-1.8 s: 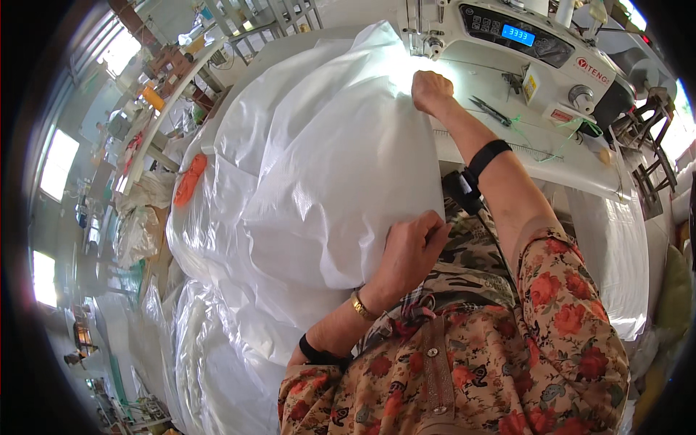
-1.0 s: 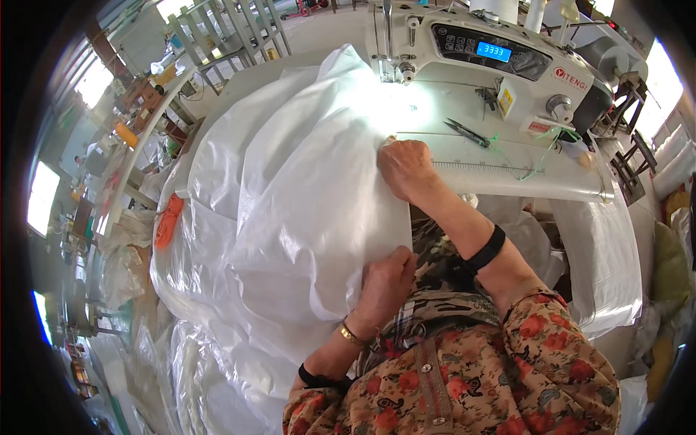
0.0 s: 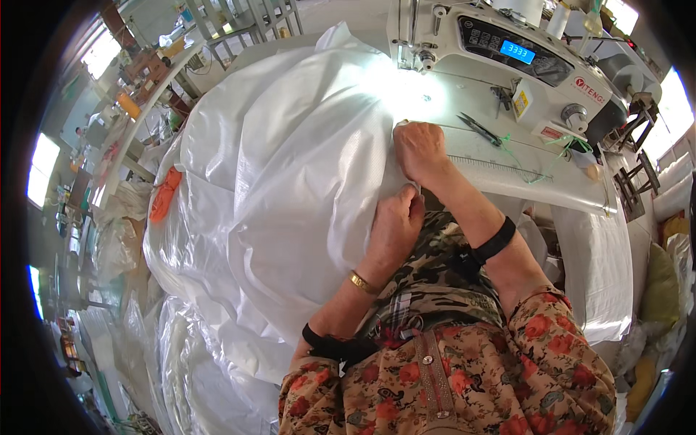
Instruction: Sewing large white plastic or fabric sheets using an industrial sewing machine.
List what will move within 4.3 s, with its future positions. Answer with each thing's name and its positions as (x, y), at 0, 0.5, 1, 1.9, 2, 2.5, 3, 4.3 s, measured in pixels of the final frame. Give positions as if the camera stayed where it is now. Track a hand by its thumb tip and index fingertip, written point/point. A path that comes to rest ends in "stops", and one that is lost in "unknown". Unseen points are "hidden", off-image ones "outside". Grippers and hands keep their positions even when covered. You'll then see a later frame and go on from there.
large white woven plastic sheet: (299, 179) (296, 173) (300, 181) (297, 186) (299, 184) (293, 186) (292, 168) (284, 171)
left hand: (421, 199)/(414, 202) (416, 159)/(407, 164) (418, 172)/(415, 181) (393, 211)/(390, 208) (394, 215)/(391, 206) (401, 212)/(406, 203) (387, 194)/(386, 197) (392, 153)/(391, 153)
right hand: (407, 145)/(407, 145) (404, 115)/(405, 115) (405, 129)/(411, 127) (410, 142)/(410, 134) (413, 142)/(414, 132) (415, 155)/(419, 148) (411, 153)/(405, 148) (402, 122)/(406, 115)

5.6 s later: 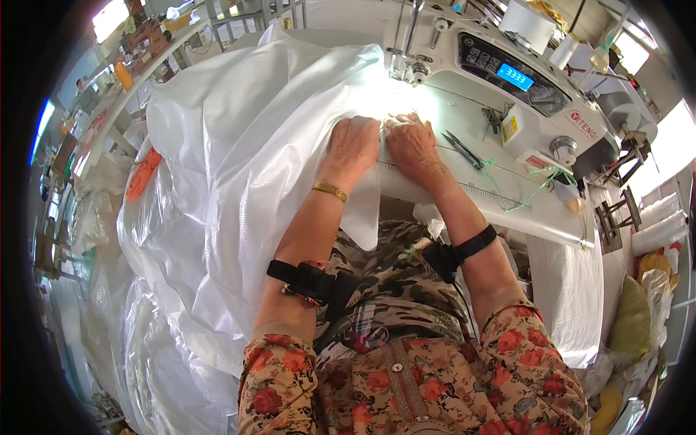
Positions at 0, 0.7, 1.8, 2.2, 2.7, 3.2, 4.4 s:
large white woven plastic sheet: (256, 163) (284, 172) (258, 207) (224, 191) (195, 197) (135, 149) (253, 217)
left hand: (368, 132)/(367, 135) (241, 84)/(234, 68) (157, 214)/(127, 185) (308, 327)/(303, 309) (156, 307)/(142, 301) (78, 253)/(62, 251) (350, 260)/(348, 247)
right hand: (390, 131)/(392, 129) (391, 138)/(390, 126) (356, 252)/(358, 241) (216, 261)/(208, 248) (358, 220)/(370, 203) (270, 322)/(261, 323) (396, 117)/(398, 116)

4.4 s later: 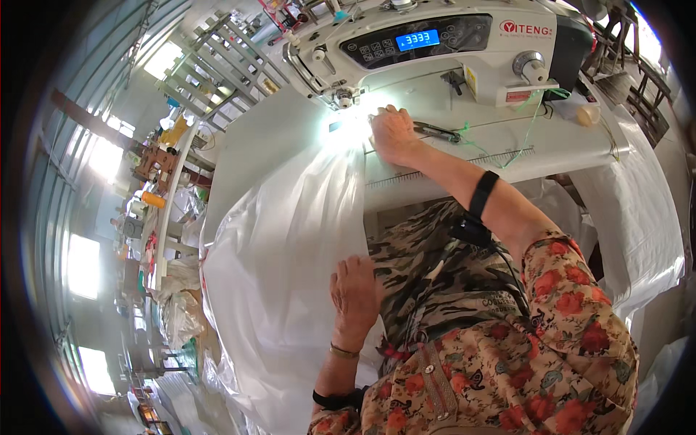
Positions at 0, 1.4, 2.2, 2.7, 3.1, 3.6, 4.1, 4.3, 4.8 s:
large white woven plastic sheet: (288, 272) (310, 267) (317, 262) (315, 262) (308, 268) (311, 269) (310, 278) (313, 279) (316, 278)
left hand: (380, 276)/(371, 266) (380, 299)/(367, 295) (356, 296)/(340, 291) (347, 305)/(342, 300) (331, 334)/(329, 327) (297, 289)/(299, 289) (347, 299)/(347, 303) (364, 297)/(363, 304) (374, 298)/(377, 301)
right hand: (370, 133)/(372, 129) (419, 242)/(435, 238) (442, 252)/(449, 251) (417, 269)/(415, 263) (372, 309)/(372, 309) (341, 260)/(337, 258) (393, 288)/(392, 291) (392, 312)/(397, 305) (383, 344)/(385, 332)

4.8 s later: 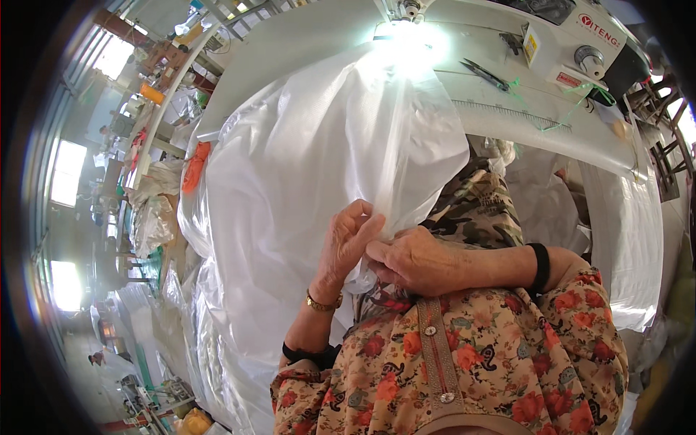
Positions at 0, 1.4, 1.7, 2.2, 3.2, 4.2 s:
large white woven plastic sheet: (321, 179) (308, 184) (310, 171) (290, 157) (317, 141) (306, 134)
left hand: (380, 217)/(381, 223) (391, 223)/(384, 227) (368, 221)/(359, 230) (342, 242)/(349, 237) (362, 49)/(353, 49) (407, 68)/(393, 72)
right hand: (377, 272)/(382, 259) (403, 277)/(393, 266) (397, 251)/(389, 238) (329, 245)/(326, 235) (406, 153)/(410, 144) (395, 154)/(399, 144)

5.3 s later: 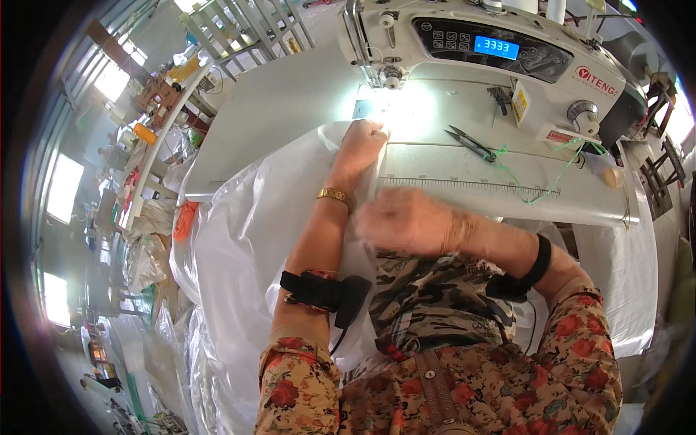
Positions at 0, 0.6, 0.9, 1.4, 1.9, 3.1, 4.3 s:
large white woven plastic sheet: (277, 234) (277, 237) (277, 231) (279, 236) (280, 242) (277, 238) (291, 276)
left hand: (384, 130)/(379, 136) (383, 133)/(385, 128) (389, 138)/(385, 126) (386, 132)/(386, 125) (389, 137)/(385, 132) (379, 129)/(386, 117) (370, 310)/(357, 308)
right hand: (373, 240)/(372, 229) (393, 110)/(395, 109) (390, 113)/(394, 112) (399, 117)/(396, 110) (407, 127)/(398, 120) (403, 128)/(404, 124) (385, 308)/(387, 300)

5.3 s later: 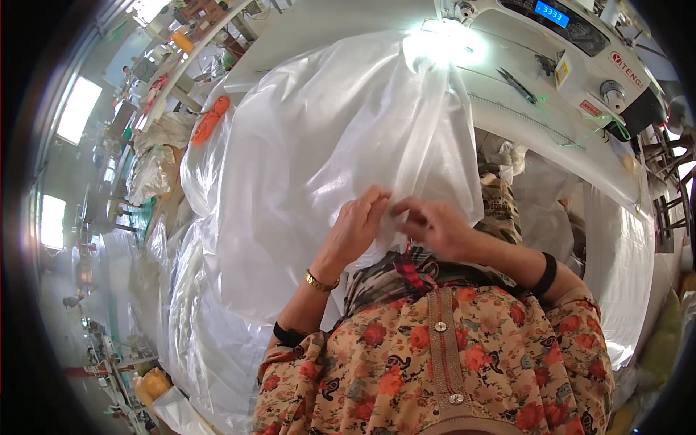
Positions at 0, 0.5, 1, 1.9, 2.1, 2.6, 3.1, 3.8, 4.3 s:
large white woven plastic sheet: (326, 163) (324, 164) (322, 168) (303, 138) (310, 121) (316, 147) (322, 158) (324, 151) (322, 139)
left hand: (386, 202)/(383, 201) (385, 198)/(370, 210) (422, 210)/(419, 207) (369, 121)/(363, 126) (391, 184)/(382, 185) (407, 195)/(404, 191) (415, 207)/(412, 203) (429, 216)/(426, 213) (420, 216)/(420, 213)
right hand: (403, 225)/(401, 214) (457, 179)/(467, 161) (434, 224)/(445, 221) (288, 134)/(283, 131) (325, 167)/(321, 158) (440, 59)/(438, 73) (451, 53)/(453, 51) (454, 58)/(453, 59) (442, 76)/(441, 76)

